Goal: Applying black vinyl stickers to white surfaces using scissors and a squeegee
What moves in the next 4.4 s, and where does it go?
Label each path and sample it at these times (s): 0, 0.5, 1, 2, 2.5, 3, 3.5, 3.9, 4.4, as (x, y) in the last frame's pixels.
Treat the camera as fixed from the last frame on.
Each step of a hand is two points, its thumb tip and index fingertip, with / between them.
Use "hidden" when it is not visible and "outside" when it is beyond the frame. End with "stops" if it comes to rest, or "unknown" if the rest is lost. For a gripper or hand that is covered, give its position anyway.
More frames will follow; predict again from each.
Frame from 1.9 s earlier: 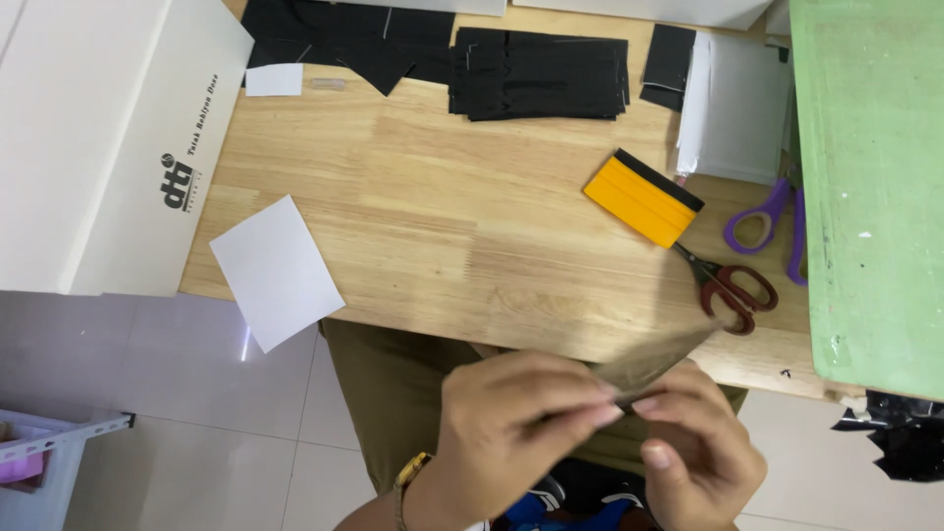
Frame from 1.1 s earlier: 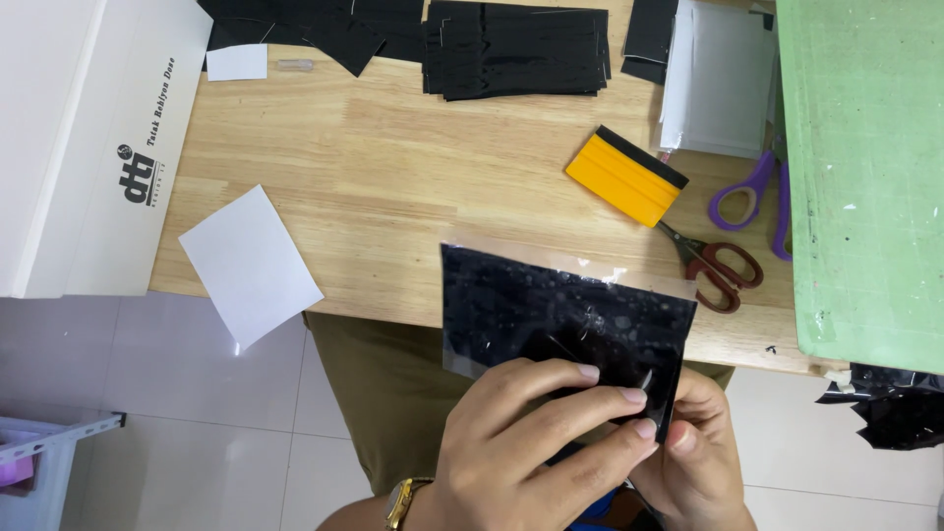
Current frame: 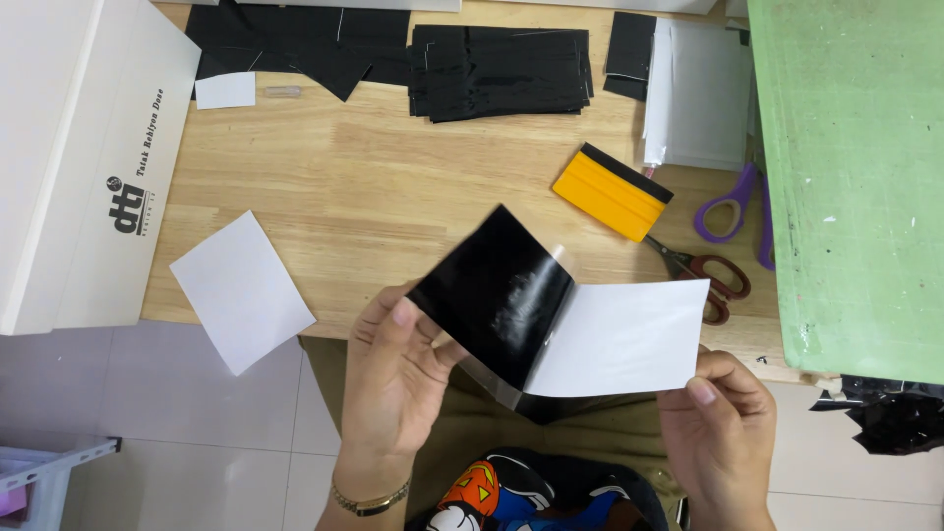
black vinyl sticker with clear transfer film: (494, 299) (461, 284) (533, 315) (519, 321) (516, 318) (523, 332) (501, 325) (480, 321) (509, 375)
white backing paper: (619, 339) (597, 325) (586, 338) (596, 318) (585, 313) (564, 319) (628, 286) (592, 236) (592, 236)
left hand: (409, 308)/(421, 311) (373, 302)/(419, 285) (539, 371)/(527, 397) (503, 340)/(473, 279) (548, 411)/(512, 306) (553, 389)/(518, 295) (529, 377)/(475, 275) (517, 388)/(430, 285) (551, 412)/(476, 404)
right hand: (691, 382)/(683, 384) (671, 374)/(667, 381) (625, 401)/(635, 354) (600, 360)/(602, 371) (601, 361)/(599, 362) (592, 346)/(600, 336) (661, 310)/(666, 302) (657, 272)/(665, 255) (544, 390)/(558, 386)

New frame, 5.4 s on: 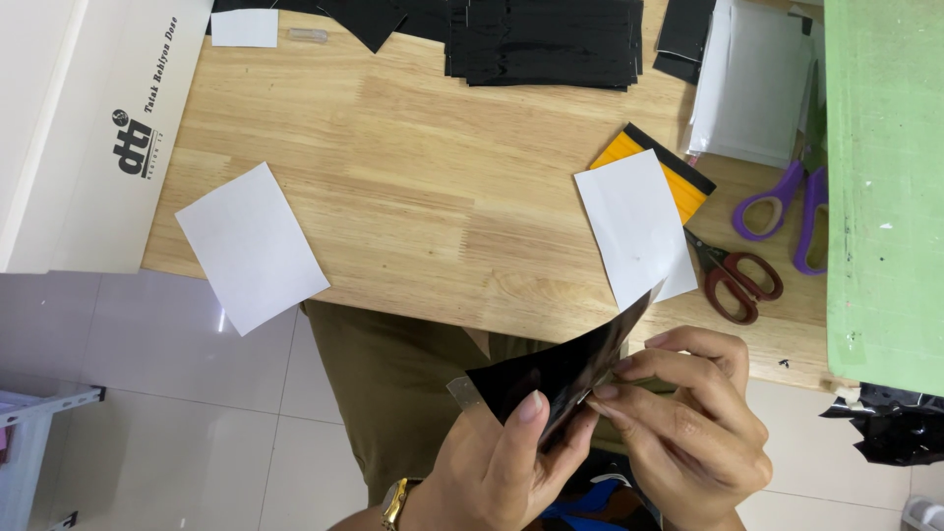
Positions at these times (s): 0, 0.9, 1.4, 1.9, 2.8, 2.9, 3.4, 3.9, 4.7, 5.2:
black vinyl sticker with clear transfer film: (558, 376) (561, 376) (558, 375) (544, 331) (517, 290) (530, 301) (554, 338) (625, 308) (570, 348) (600, 354)
left hand: (586, 412)/(533, 406) (587, 414)/(540, 406) (589, 416)/(537, 405) (573, 386)/(507, 360) (559, 373)/(462, 269) (571, 389)/(474, 277) (580, 463)/(493, 298) (606, 427)/(603, 396) (563, 386)/(562, 377) (601, 470)/(594, 412)
right hand: (604, 392)/(605, 390) (599, 389)/(601, 386) (605, 389)/(601, 389) (607, 392)/(601, 387) (796, 495)/(768, 431) (707, 479)/(681, 454) (624, 373)/(612, 372) (668, 352)/(708, 330) (583, 423)/(581, 430) (596, 453)/(594, 429)

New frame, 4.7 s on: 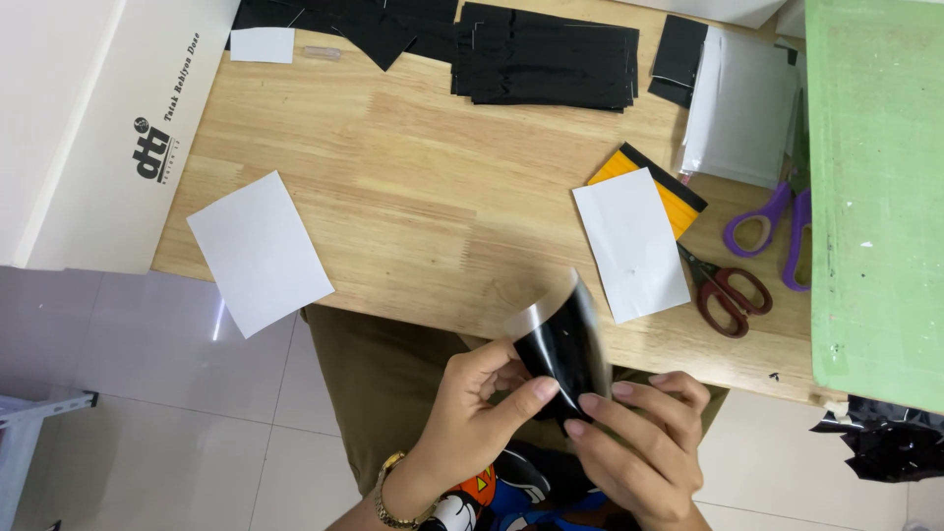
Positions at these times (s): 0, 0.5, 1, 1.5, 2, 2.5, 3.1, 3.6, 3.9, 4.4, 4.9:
black vinyl sticker with clear transfer film: (562, 351) (590, 356) (547, 347) (554, 352) (571, 366) (544, 368) (547, 376) (553, 374) (559, 373) (569, 372) (588, 376)
left hand: (554, 387)/(553, 378) (589, 466)/(583, 411) (566, 416)/(575, 409) (561, 411)/(563, 413) (525, 409)/(529, 430) (510, 403)/(513, 425) (508, 392)/(502, 421) (523, 392)/(517, 420) (533, 397)/(531, 415) (541, 407)/(545, 414) (544, 414)/(550, 416)
right hand: (573, 423)/(571, 431) (585, 453)/(583, 429) (568, 423)/(585, 406) (577, 423)/(573, 415) (560, 461)/(553, 445) (570, 434)/(563, 422) (577, 444)/(570, 433) (601, 419)/(599, 416) (618, 407)/(611, 405) (644, 377)/(639, 374) (666, 360)/(660, 364)

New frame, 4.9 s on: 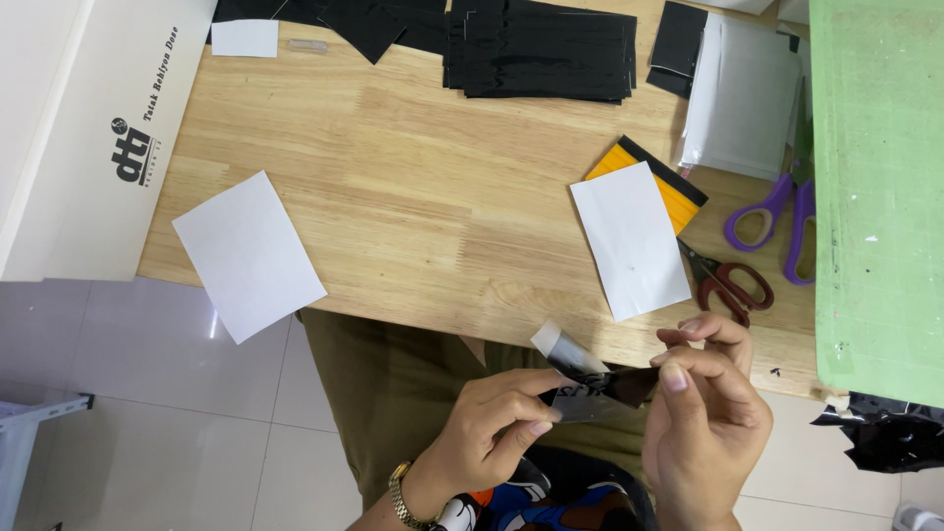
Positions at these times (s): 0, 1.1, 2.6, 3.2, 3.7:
black vinyl sticker with clear transfer film: (590, 379) (583, 382) (577, 394) (591, 378) (593, 395)
left hand: (546, 419)/(552, 420) (518, 393)/(555, 373) (566, 408)/(557, 384) (558, 381)/(554, 389) (582, 438)/(578, 424)
right hand: (669, 362)/(664, 366) (599, 398)/(634, 413) (597, 419)/(625, 418) (611, 393)/(658, 350) (576, 447)/(597, 425)

